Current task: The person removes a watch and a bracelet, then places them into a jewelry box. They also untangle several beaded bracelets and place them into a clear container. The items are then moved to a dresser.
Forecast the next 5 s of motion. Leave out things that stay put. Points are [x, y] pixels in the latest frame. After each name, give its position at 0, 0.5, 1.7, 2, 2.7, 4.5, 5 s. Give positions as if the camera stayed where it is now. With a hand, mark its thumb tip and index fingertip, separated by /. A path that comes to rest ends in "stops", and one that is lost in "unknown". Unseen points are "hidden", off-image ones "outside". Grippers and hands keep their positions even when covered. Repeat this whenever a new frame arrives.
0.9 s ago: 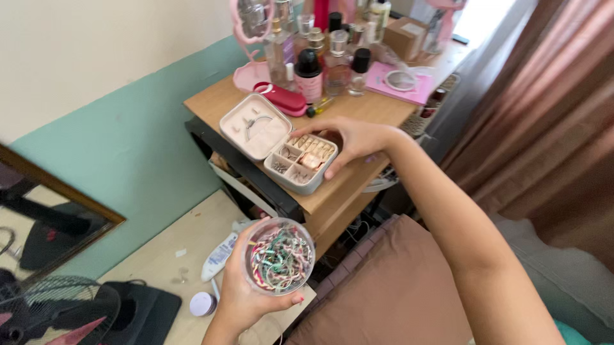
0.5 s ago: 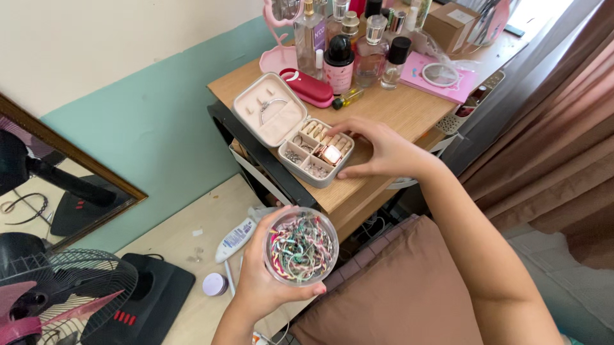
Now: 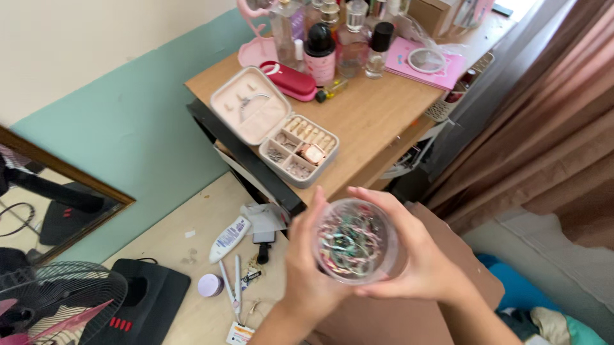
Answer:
clear round container of beaded bracelets: [353, 241] [381, 212] hidden hidden hidden hidden hidden
left hand: [382, 277]/[320, 197] [348, 286]/[336, 247] [308, 291]/[305, 271] [309, 294]/[307, 272] [343, 309]/[345, 262] [412, 281]/[417, 283] outside
right hand: [361, 292]/[362, 193] [369, 230]/[392, 201] [342, 111]/[350, 101] [341, 108]/[346, 91] [373, 253]/[390, 225] unknown

